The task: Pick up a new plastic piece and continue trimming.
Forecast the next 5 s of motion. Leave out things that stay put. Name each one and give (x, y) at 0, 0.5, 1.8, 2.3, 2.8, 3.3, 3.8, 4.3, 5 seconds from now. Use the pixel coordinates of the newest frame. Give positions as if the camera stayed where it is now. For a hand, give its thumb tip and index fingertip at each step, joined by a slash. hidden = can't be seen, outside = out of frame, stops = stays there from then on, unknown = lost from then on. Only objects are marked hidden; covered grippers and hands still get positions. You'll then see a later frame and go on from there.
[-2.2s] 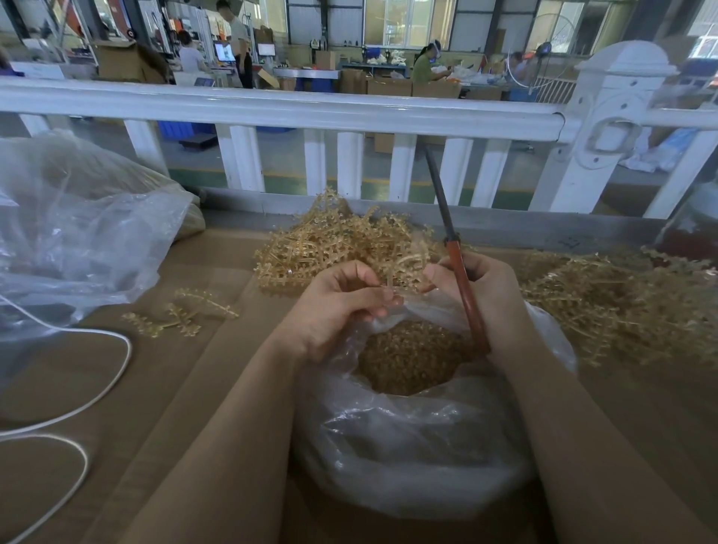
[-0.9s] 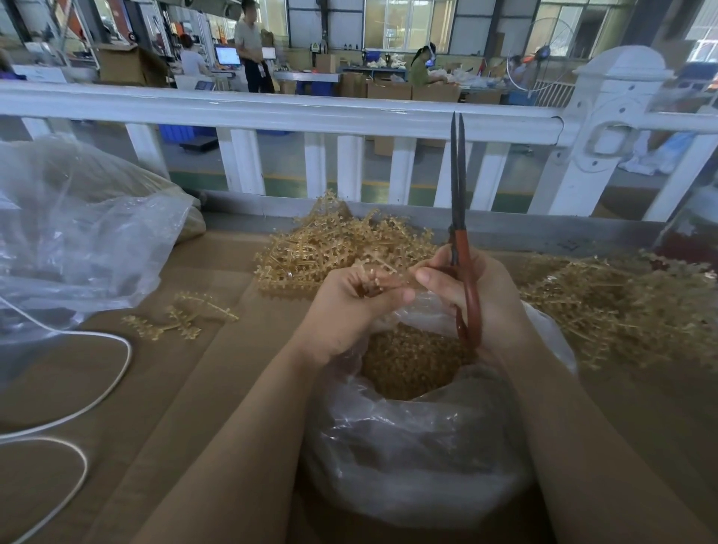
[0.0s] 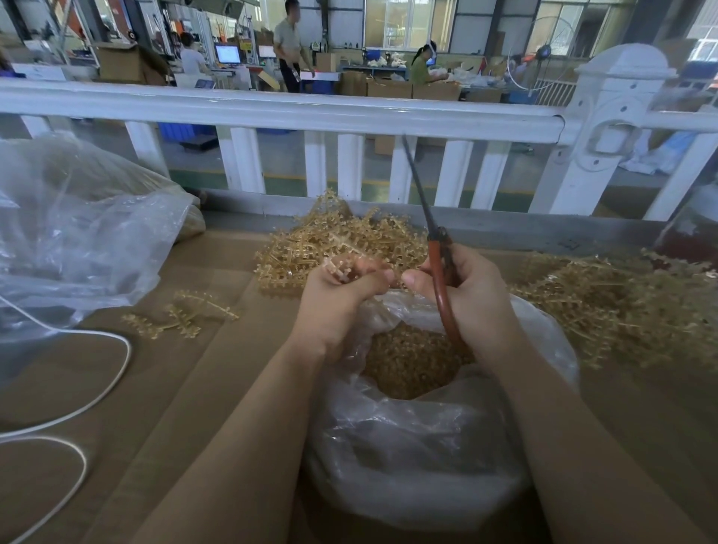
red-handled scissors: (438, 243) (420, 282) (417, 287) stops
gold plastic sprig: (352, 259) (328, 251) (317, 252) (317, 250) (324, 253) (324, 255) (323, 258) stops
left hand: (392, 282)/(382, 283) (368, 273)/(364, 265) (363, 271)/(360, 258) (364, 270)/(360, 260) (367, 281)/(366, 267) (371, 288)/(363, 272) (371, 290)/(370, 272) (371, 286)/(367, 271) (371, 291)/(370, 281)
right hand: (395, 275)/(417, 268) (387, 310)/(413, 287) (400, 315)/(427, 305) (394, 312)/(428, 309) (392, 312)/(428, 302) stops

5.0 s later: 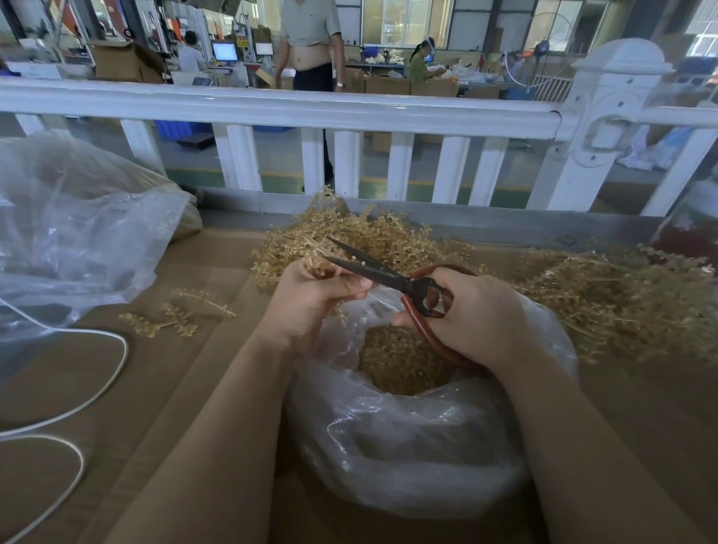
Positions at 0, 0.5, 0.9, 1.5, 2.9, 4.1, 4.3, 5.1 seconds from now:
gold plastic sprig: (325, 259) (331, 256) (334, 261) (342, 255) (360, 270) (364, 283) stops
left hand: (369, 288)/(368, 278) (362, 274)/(360, 270) (372, 281)/(370, 274) (364, 268)/(367, 270) (384, 284)/(386, 278) (369, 262)/(377, 269) (364, 255)/(375, 256) (364, 258)/(373, 258)

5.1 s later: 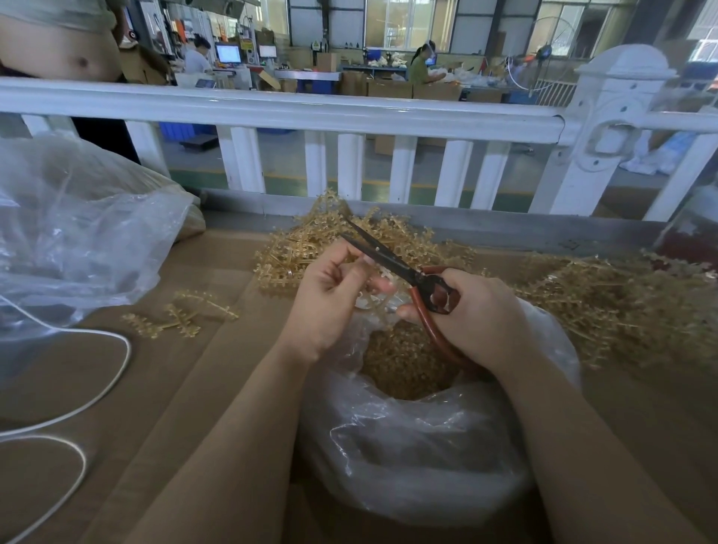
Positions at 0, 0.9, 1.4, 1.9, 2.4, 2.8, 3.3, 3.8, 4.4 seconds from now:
red-handled scissors: (421, 282) (442, 257) (452, 245) (431, 248) (428, 259) (415, 282) stops
gold plastic sprig: (370, 285) (392, 276) (396, 270) (387, 264) (356, 249) (345, 252) stops
left hand: (367, 260)/(376, 261) (392, 279)/(376, 263) (402, 298)/(383, 288) (409, 297)/(395, 286) (381, 269)/(386, 271) (372, 268)/(367, 268) (371, 275)/(369, 277) (369, 275)/(368, 274) (373, 270)/(366, 268)
right hand: (401, 306)/(429, 302) (411, 282)/(416, 288) (415, 268)/(418, 270) (401, 290)/(408, 266) (397, 290)/(416, 278) (392, 319)/(413, 289) (385, 320)/(417, 294) (391, 305)/(415, 292) (394, 307)/(419, 293)

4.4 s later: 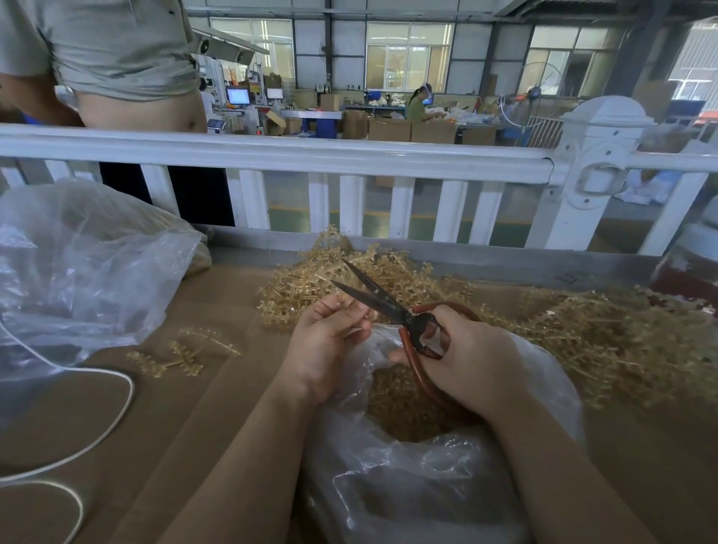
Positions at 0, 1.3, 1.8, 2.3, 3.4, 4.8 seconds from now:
red-handled scissors: (411, 322) (410, 323) (408, 306) (411, 309) (413, 318) (411, 318)
gold plastic sprig: (346, 294) (349, 292) (376, 300) (376, 301) (369, 300) (367, 301)
left hand: (373, 309)/(366, 307) (370, 311)/(371, 314) (394, 323)/(384, 329) (389, 314)/(388, 314) (377, 314)/(372, 313) (377, 314)/(368, 314)
right hand: (394, 345)/(419, 330) (391, 343)/(412, 328) (389, 329)/(402, 334) (395, 336)/(406, 340) (388, 347)/(426, 330) (389, 341)/(418, 329)

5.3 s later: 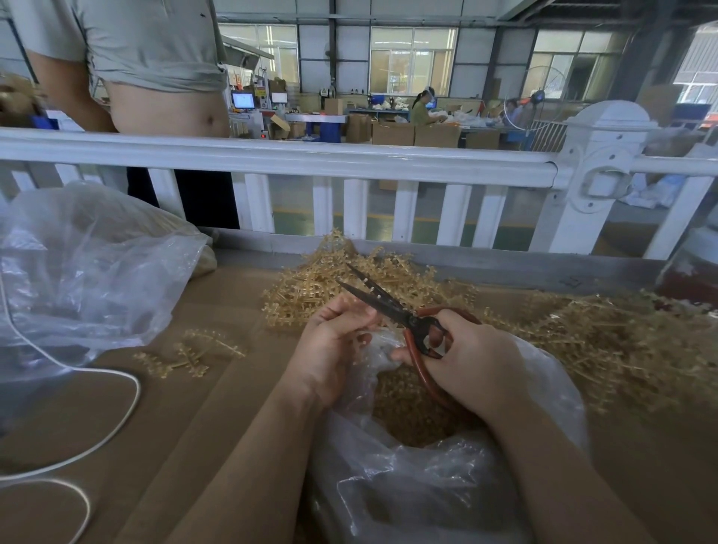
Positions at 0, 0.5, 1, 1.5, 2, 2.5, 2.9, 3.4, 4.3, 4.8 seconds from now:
red-handled scissors: (414, 323) (417, 326) (417, 326) (415, 326) (416, 324) (414, 325) (413, 325) (419, 314) (444, 292) (448, 294)
gold plastic sprig: (368, 307) (364, 314) (364, 316) (362, 314) (357, 310) (369, 311) (371, 313) (387, 317) (401, 304) (397, 293)
left hand: (386, 318)/(375, 310) (367, 304)/(368, 309) (370, 308)/(372, 311) (368, 305)/(372, 304) (354, 303)/(355, 302) (374, 316)/(382, 308) (373, 315)/(380, 310) (379, 307)/(382, 303) (399, 332)/(403, 325) (376, 309)/(381, 304)
right hand: (392, 344)/(419, 330) (396, 344)/(419, 329) (396, 346)/(421, 326) (395, 353)/(420, 337) (398, 347)/(421, 327) (392, 348)/(417, 329) (390, 352)/(416, 332) (397, 336)/(411, 339) (414, 317)/(421, 317) (422, 316)/(431, 321)

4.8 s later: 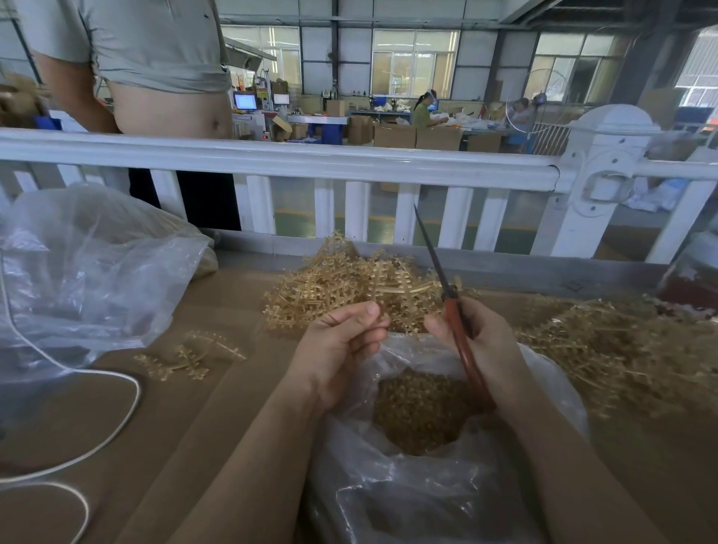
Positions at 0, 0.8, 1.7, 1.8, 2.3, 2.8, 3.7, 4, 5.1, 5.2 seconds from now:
red-handled scissors: (450, 298) (422, 323) (418, 329) (419, 329) (421, 327) (420, 328) (422, 322) (422, 313) (424, 323) (424, 324)
gold plastic sprig: (398, 296) (375, 293) (362, 304) (363, 305) (372, 314) (376, 316) (395, 319) (397, 315) (367, 298) (367, 300)
left hand: (377, 312)/(382, 308) (374, 313)/(371, 303) (380, 315)/(378, 302) (380, 316)/(376, 308) (377, 318)/(384, 319) (376, 318)/(384, 321) (395, 331)/(395, 329) (399, 333)/(399, 331) (376, 313)/(383, 323) (372, 315)/(382, 322)
right hand: (424, 320)/(433, 325) (396, 351)/(415, 326) (400, 354)/(421, 329) (403, 354)/(418, 325) (399, 352)/(430, 338) (402, 346)/(426, 333) (404, 338)/(422, 349) (404, 336)/(415, 344) (398, 348)/(428, 328) (401, 349)/(431, 330)

